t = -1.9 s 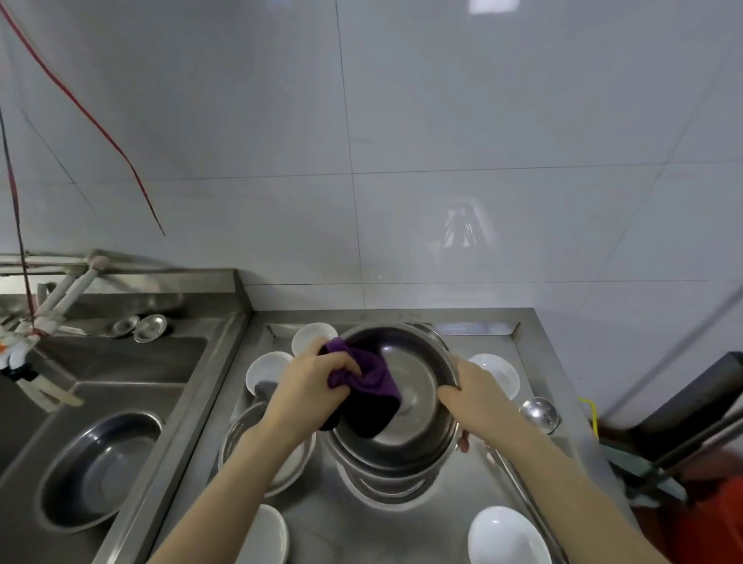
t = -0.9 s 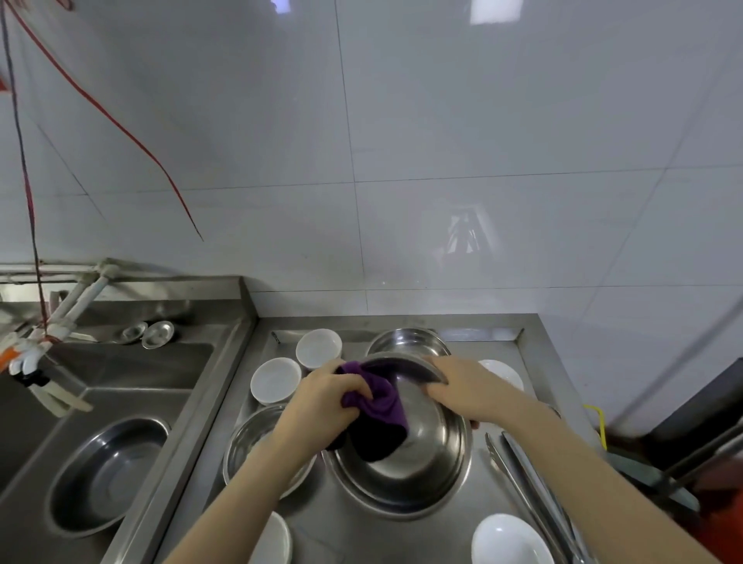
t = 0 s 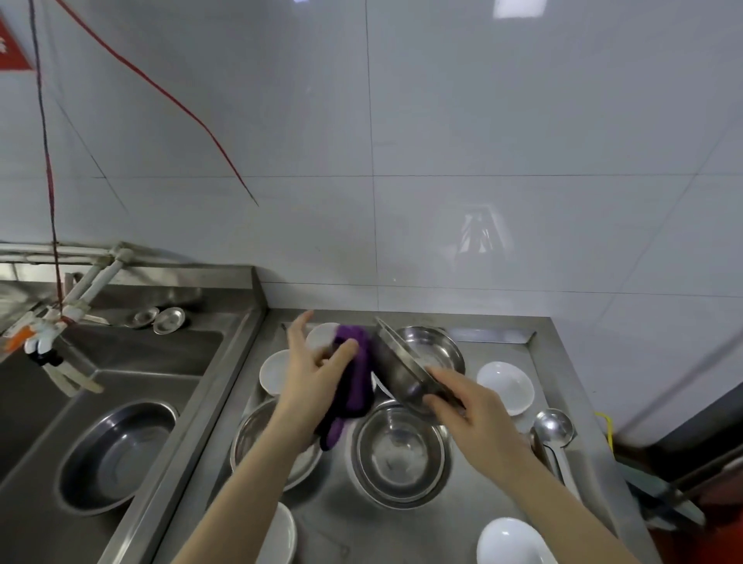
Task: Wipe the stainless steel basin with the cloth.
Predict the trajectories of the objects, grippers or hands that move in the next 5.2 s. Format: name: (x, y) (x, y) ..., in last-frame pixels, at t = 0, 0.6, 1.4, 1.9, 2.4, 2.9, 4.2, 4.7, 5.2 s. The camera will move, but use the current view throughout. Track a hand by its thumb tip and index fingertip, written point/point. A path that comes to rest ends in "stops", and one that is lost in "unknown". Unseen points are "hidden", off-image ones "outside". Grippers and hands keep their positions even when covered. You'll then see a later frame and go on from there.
purple and black cloth: (349, 384) (364, 360) (372, 343) (355, 371) (373, 349) (387, 359) (329, 385) (314, 412) (249, 468)
stainless steel basin: (406, 366) (418, 365) (431, 326) (431, 358) (428, 384) (438, 374) (385, 408) (376, 394) (337, 452)
left hand: (352, 344)/(322, 312) (364, 318)/(386, 319) (355, 336)/(361, 310) (373, 324)/(374, 293) (417, 341)/(424, 313) (433, 384)/(439, 353) (361, 422)/(359, 382) (372, 440)/(365, 399) (261, 431)/(258, 402)
right hand: (428, 397)/(415, 370) (395, 408)/(386, 399) (477, 314)/(446, 302) (471, 343)/(436, 335) (432, 347)/(409, 341) (451, 338)/(420, 345) (410, 350)/(376, 366) (401, 359)/(375, 377) (358, 397)/(352, 412)

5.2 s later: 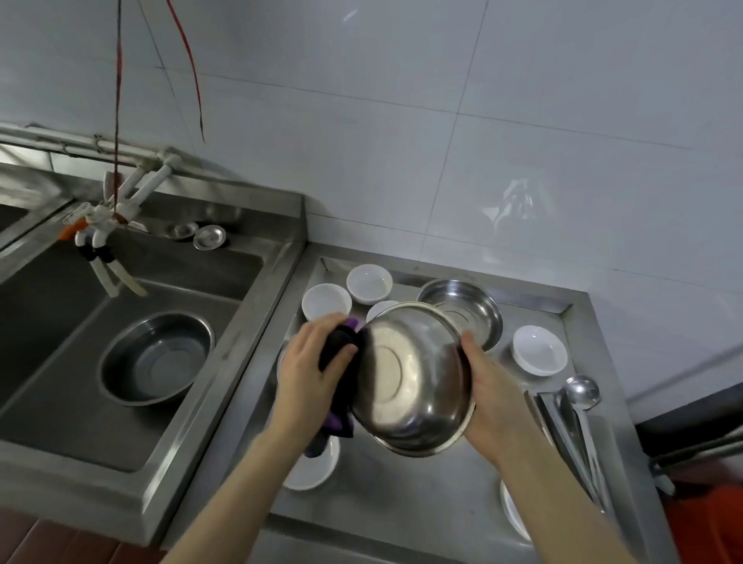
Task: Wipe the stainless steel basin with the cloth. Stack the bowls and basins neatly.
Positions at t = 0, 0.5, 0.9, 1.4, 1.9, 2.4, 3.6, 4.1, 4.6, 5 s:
purple and black cloth: (339, 378) (225, 396) (181, 443) (173, 447) (182, 446) (231, 385) (299, 381) (279, 372) (234, 392) (222, 401)
stainless steel basin: (412, 378) (381, 393) (385, 382) (389, 391) (402, 465) (395, 471) (390, 498) stops
stainless steel basin: (320, 368) (320, 368) (320, 368) (320, 368) (320, 368) (320, 368) (327, 367) (325, 368) (340, 356) (394, 437)
left hand: (350, 347)/(349, 320) (235, 403)/(230, 375) (245, 446)/(245, 415) (259, 408)/(255, 388) (240, 471)/(239, 429) (234, 401)/(242, 366) (330, 385)/(349, 378) (306, 362)/(316, 344) (249, 409)/(251, 374) (335, 424)/(337, 411)
right hand: (454, 329)/(432, 344) (371, 423)/(368, 423) (362, 414)/(352, 403) (375, 447)/(361, 425) (402, 531)/(384, 515) (370, 444)/(374, 433) (363, 358)/(361, 349) (359, 359)/(358, 350) (378, 365)/(375, 352) (442, 436)/(437, 415)

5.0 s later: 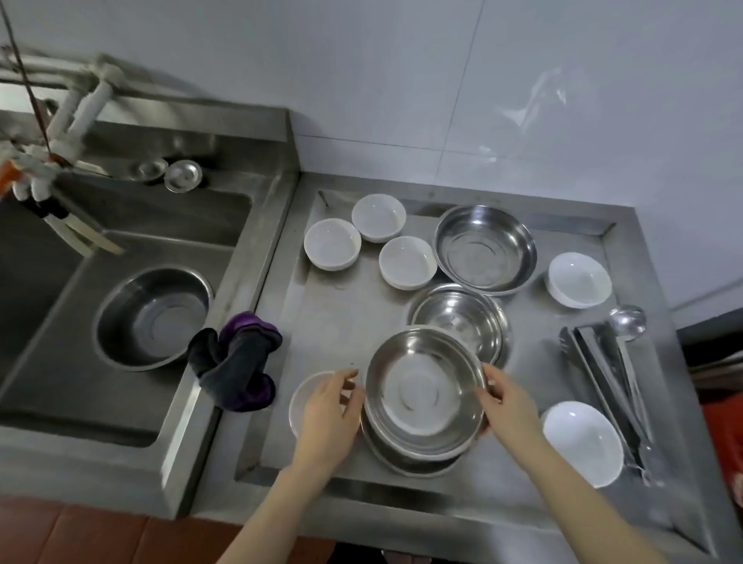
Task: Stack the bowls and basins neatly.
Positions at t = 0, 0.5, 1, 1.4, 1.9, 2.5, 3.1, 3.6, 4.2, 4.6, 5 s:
stainless steel basin: (412, 463) (414, 428) (466, 355) hidden hidden hidden hidden hidden hidden hidden hidden
stainless steel basin: (425, 393) (421, 417) (481, 335) (495, 253) (484, 250) stops
small white bowl: (583, 443) (583, 443) (583, 443) (583, 443) (583, 443) (577, 444) (555, 368) (491, 247) stops
left hand: (358, 386)/(358, 370) (376, 432)/(368, 400) (435, 342)/(429, 318) (459, 248)/(453, 237) (451, 270)/(452, 247) (555, 455)/(556, 429) (550, 383)/(539, 353) (464, 260)/(471, 237) (480, 251)/(479, 236) (564, 300)/(560, 256) (562, 297)/(557, 249)
right hand: (478, 388)/(471, 365) (466, 417)/(468, 387) (530, 350)/(530, 330) (546, 255)/(540, 251) (532, 268)/(526, 259) (629, 458)/(622, 433) (591, 392)/(591, 368) (526, 263)/(518, 241) (539, 255)/(533, 243) (582, 316)/(603, 262) (583, 305)/(603, 257)

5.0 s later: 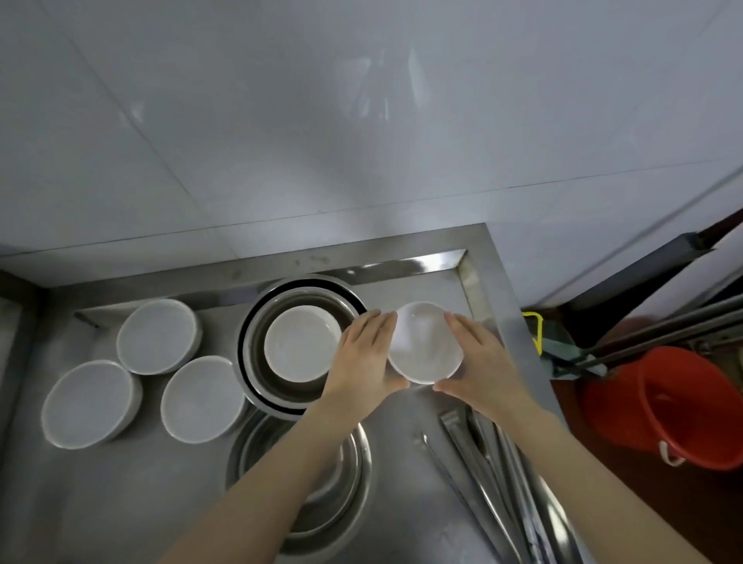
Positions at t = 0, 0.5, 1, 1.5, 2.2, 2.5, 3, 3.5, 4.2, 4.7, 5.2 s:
small white bowl: (424, 343) (291, 343) (278, 344) (278, 344) (278, 344) (278, 344) (278, 344) (278, 344) hidden hidden hidden
small white bowl: (203, 399) (203, 399) (199, 396) (215, 396) (153, 338) (157, 331) (152, 331) (243, 316) (288, 331) stops
small white bowl: (158, 336) (158, 336) (158, 336) (158, 336) (160, 343) (161, 346) (157, 344) (250, 332) (292, 352) (284, 356) (284, 356)
left hand: (408, 390)/(391, 324) (283, 389)/(256, 326) (248, 391)/(206, 340) (222, 437)/(155, 399) (154, 387)/(92, 340) (153, 372)/(93, 324) (156, 371)/(96, 322) (241, 372)/(185, 298) (283, 383)/(238, 310) outside outside
right hand: (436, 392)/(448, 317) (306, 382)/(300, 303) (268, 379)/(269, 310) (216, 369)/(211, 352) (174, 322)/(161, 299) (182, 320)/(170, 295) (180, 327)/(168, 288) (280, 318)/(265, 271) (318, 338)/(319, 293) outside/(198, 536) outside

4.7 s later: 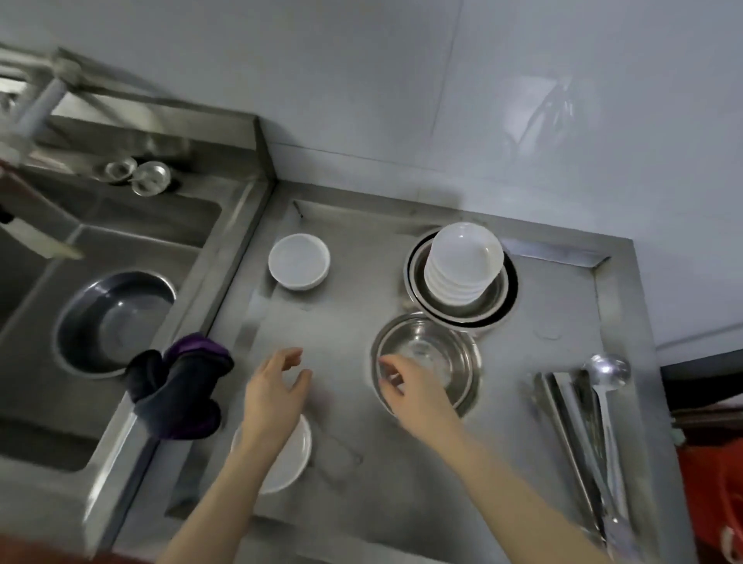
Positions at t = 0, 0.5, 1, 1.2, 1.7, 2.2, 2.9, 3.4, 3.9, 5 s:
small white bowl: (298, 261) (298, 261) (298, 261) (298, 261) (298, 261) (298, 261) (298, 261) (327, 245) (473, 219) (474, 236)
small white bowl: (279, 454) (277, 443) (350, 356) (419, 287) (471, 247) (471, 249) (464, 247) (464, 247) (464, 247) hidden
left hand: (306, 373)/(301, 352) (231, 466)/(230, 444) (301, 372)/(306, 344) (377, 302)/(378, 277) (446, 264)/(447, 230) (443, 267)/(440, 234) (282, 275)/(267, 257) (296, 260)/(294, 233) (446, 237)/(444, 197) (366, 311)/(367, 287)
right hand: (379, 382)/(377, 363) (297, 452)/(298, 421) (377, 371)/(379, 339) (450, 304)/(459, 273) (501, 260)/(508, 238) (500, 260)/(511, 242) (326, 265)/(333, 253) (352, 252)/(353, 233) (502, 236)/(509, 213) (475, 310)/(488, 285)

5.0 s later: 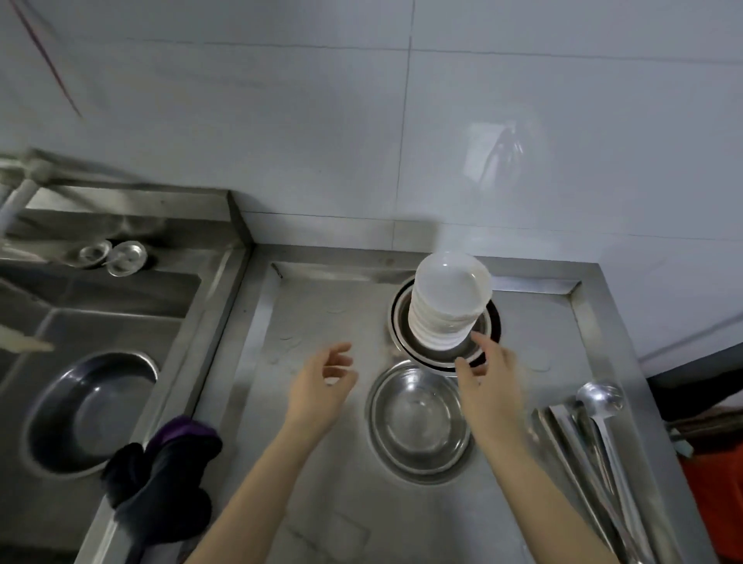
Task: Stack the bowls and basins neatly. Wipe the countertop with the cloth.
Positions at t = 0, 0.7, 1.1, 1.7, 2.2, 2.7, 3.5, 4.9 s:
purple and black cloth: (163, 483) (205, 471) (253, 543) (273, 388) outside (310, 455) (288, 317) (368, 339)
left hand: (354, 373)/(352, 348) outside/(185, 520) (157, 544)/(168, 523) (225, 453)/(219, 418) (225, 453)/(219, 421) (230, 448)/(221, 415) (246, 364)/(244, 340) (275, 317)/(273, 298)
right hand: (461, 358)/(470, 331) (163, 522)/(166, 465) outside (251, 426)/(258, 386) outside/(294, 563) (293, 500)/(296, 449) (271, 329)/(276, 303) (346, 353)/(365, 330)

